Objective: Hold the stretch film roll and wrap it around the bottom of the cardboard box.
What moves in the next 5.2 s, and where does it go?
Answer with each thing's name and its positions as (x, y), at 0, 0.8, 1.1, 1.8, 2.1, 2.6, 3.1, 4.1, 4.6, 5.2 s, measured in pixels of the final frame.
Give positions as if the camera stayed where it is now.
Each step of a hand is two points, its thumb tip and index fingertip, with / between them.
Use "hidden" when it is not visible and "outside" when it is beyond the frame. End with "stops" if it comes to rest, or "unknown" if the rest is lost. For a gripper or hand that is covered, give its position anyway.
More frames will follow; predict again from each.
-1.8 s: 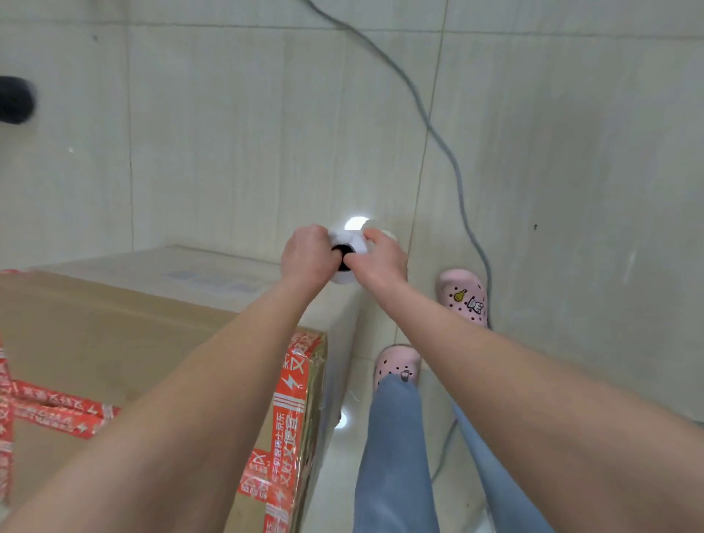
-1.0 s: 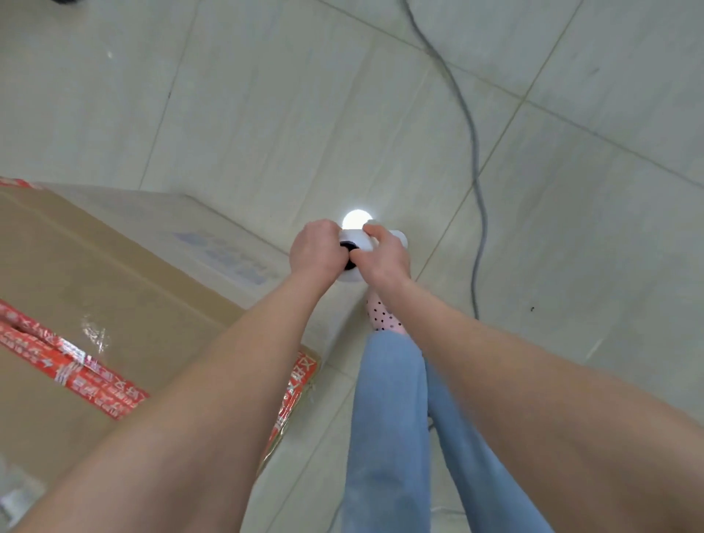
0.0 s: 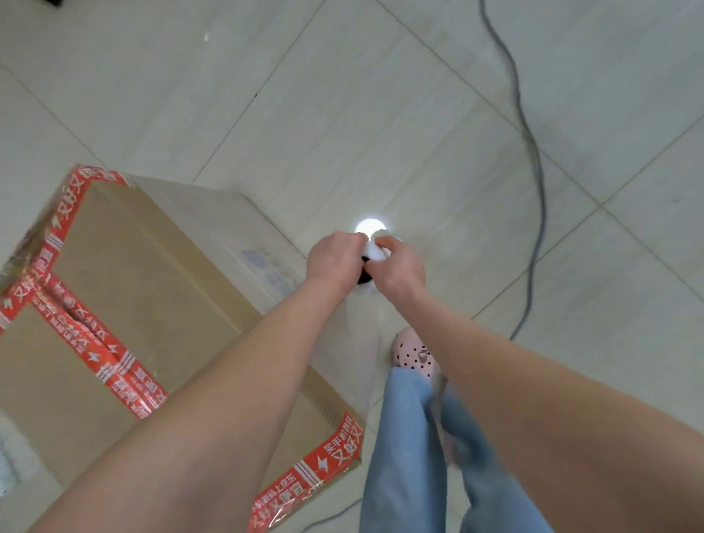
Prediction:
white stretch film roll: (368, 262) (351, 208) (326, 193) (285, 188) (257, 177) (233, 165) (195, 138) (151, 106) (125, 102) (97, 140)
left hand: (353, 256)/(358, 249) (336, 203)/(342, 197) (310, 195)/(313, 199) (273, 177)/(281, 178) (240, 180)/(243, 184) (217, 162)/(225, 153) (188, 145)/(193, 160) (145, 111)/(135, 114) (116, 113)/(112, 119) (92, 149)/(85, 156)
right hand: (369, 257)/(374, 238) (354, 202)/(356, 181) (329, 187)/(345, 165) (285, 186)/(283, 178) (254, 174)/(275, 149) (230, 161)/(244, 142) (195, 125)/(201, 112) (151, 94)/(154, 88) (119, 93)/(115, 84) (95, 128)/(93, 120)

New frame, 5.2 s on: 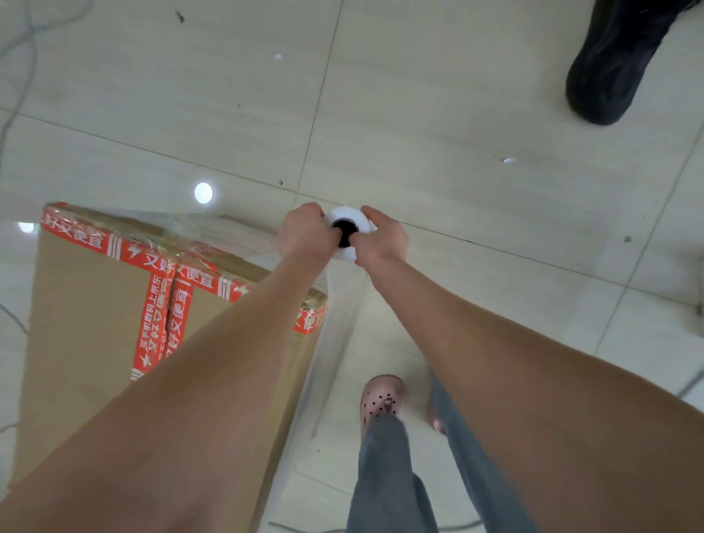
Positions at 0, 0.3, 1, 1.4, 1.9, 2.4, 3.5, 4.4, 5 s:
white stretch film roll: (345, 232) (346, 238) (336, 216) (327, 200) (310, 176) (305, 158) (215, 91) (176, 99) (118, 110)
left hand: (334, 229)/(323, 226) (333, 234)/(320, 229) (323, 207)/(324, 211) (318, 200)/(315, 192) (292, 176)/(292, 185) (291, 157)/(300, 151) (205, 100)/(204, 108) (167, 106)/(167, 109) (109, 116)/(121, 134)
right hand: (357, 236)/(364, 204) (356, 243)/(362, 211) (337, 214)/(327, 182) (331, 195)/(339, 174) (314, 174)/(334, 150) (304, 148)/(300, 145) (215, 82)/(219, 69) (171, 91)/(178, 80) (108, 104)/(130, 95)

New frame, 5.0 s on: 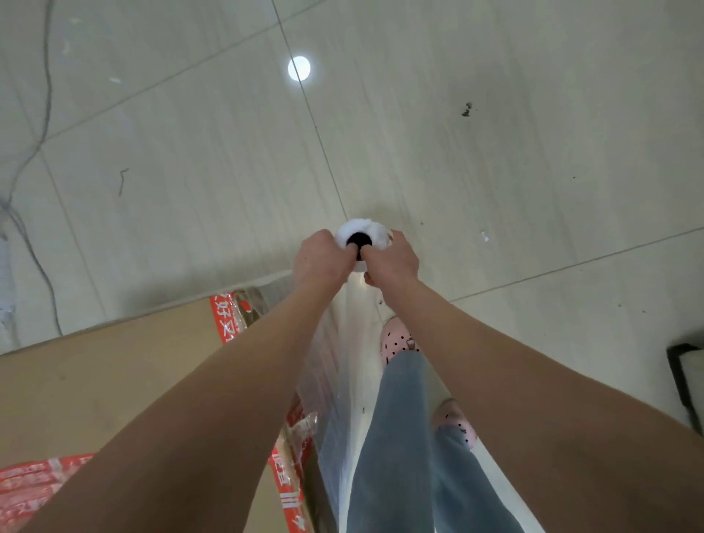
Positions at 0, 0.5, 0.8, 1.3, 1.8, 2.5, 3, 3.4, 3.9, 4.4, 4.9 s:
white stretch film roll: (360, 243) (358, 235) (340, 210) (322, 201) (261, 172) (188, 202) (189, 201) (166, 206) (149, 193) (106, 211) (101, 205)
left hand: (349, 242)/(339, 253) (351, 234)/(362, 231) (325, 206)/(319, 214) (308, 189)/(312, 178) (250, 172)/(249, 181) (180, 201)/(186, 220) (169, 204)/(168, 191) (156, 213)/(153, 223) (130, 197)/(138, 194) (105, 215)/(119, 230) (83, 214)/(83, 214)
right hand: (361, 248)/(380, 232) (361, 233)/(361, 233) (339, 205)/(369, 193) (324, 198)/(329, 184) (257, 171)/(284, 153) (184, 197)/(197, 179) (185, 196)/(191, 180) (148, 196)/(171, 176) (133, 186)/(144, 182) (97, 202)/(106, 190) (97, 196)/(86, 203)

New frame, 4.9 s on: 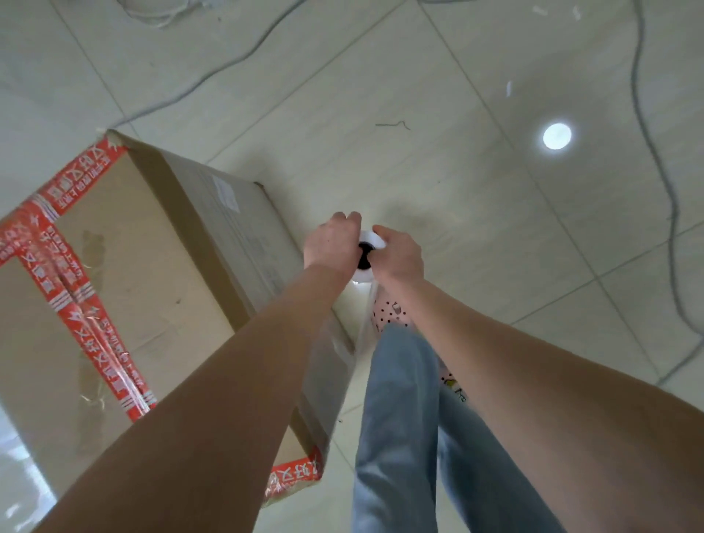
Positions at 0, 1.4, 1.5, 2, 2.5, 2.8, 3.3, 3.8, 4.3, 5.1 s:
white stretch film roll: (365, 255) (293, 165) (290, 158) (283, 134) (227, 127) (228, 131) (193, 114) (180, 107) (136, 103) (109, 109)
left hand: (350, 238)/(350, 227) (282, 168)/(275, 174) (285, 164)/(276, 173) (267, 134)/(269, 139) (215, 134)/(211, 142) (209, 126)/(215, 113) (183, 122)/(169, 121) (160, 108)/(168, 110) (128, 103)/(128, 118) (111, 122)/(109, 132)
right hand: (373, 250)/(363, 240) (296, 158)/(302, 145) (293, 147)/(297, 134) (292, 124)/(288, 122) (223, 125)/(229, 122) (226, 131)/(227, 130) (187, 103)/(202, 89) (170, 97)/(180, 85) (135, 97)/(152, 94) (110, 94)/(106, 99)

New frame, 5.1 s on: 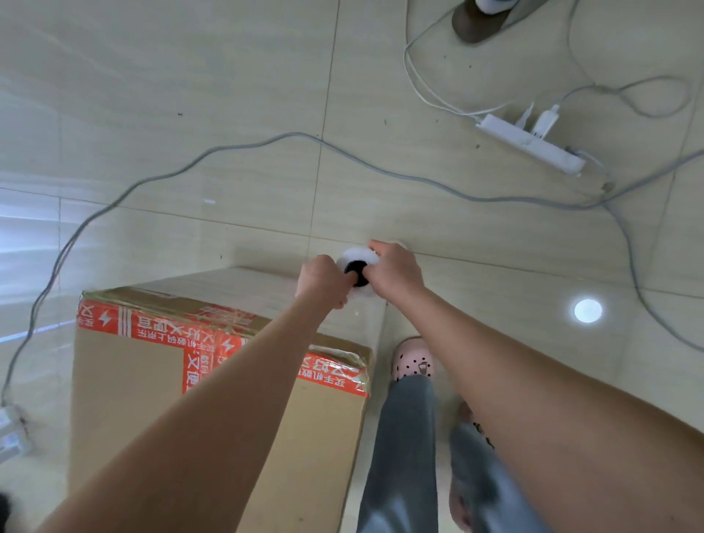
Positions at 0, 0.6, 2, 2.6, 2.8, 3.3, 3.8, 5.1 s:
white stretch film roll: (357, 270) (354, 246) (291, 196) (234, 197) (229, 199) (175, 205) (156, 208) (110, 259)
left hand: (348, 274)/(340, 284) (342, 245)/(333, 251) (275, 190)/(269, 189) (222, 199)/(217, 189) (213, 195)/(211, 192) (174, 214)/(171, 223) (142, 215)/(139, 220) (109, 269)/(105, 275)
right hand: (373, 269)/(364, 264) (363, 235)/(356, 217) (295, 179)/(282, 170) (234, 187)/(226, 181) (226, 186)/(221, 184) (177, 193)/(174, 185) (149, 195)/(144, 195) (102, 250)/(102, 249)

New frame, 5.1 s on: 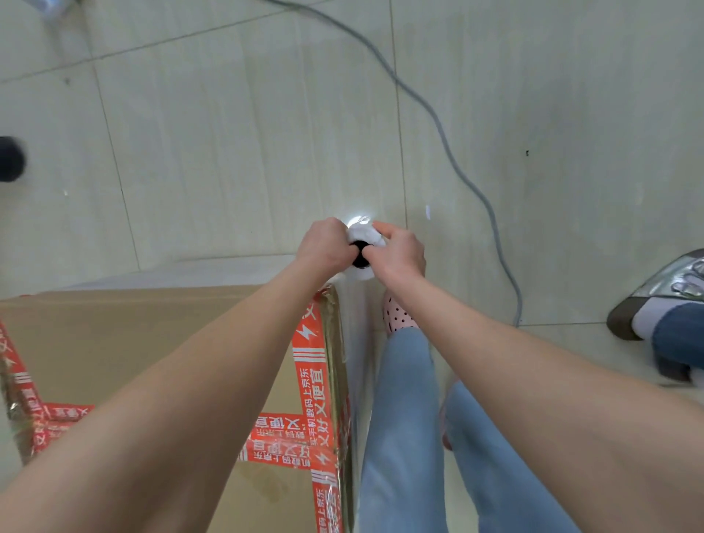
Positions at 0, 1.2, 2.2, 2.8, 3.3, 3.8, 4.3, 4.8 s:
white stretch film roll: (360, 251) (308, 205) (249, 150) (187, 156) (160, 166) (132, 183) (104, 178) (86, 185)
left hand: (346, 245)/(341, 253) (300, 210)/(294, 218) (236, 152)/(236, 144) (184, 168)/(193, 184) (144, 170)/(142, 174) (123, 187)/(118, 187) (96, 188)/(95, 196) (67, 192)/(72, 194)
right hand: (370, 250)/(366, 226) (313, 200)/(318, 172) (249, 148)/(238, 139) (181, 139)/(178, 130) (153, 151)/(147, 144) (121, 173)/(119, 168) (93, 165)/(96, 160) (70, 176)/(73, 181)

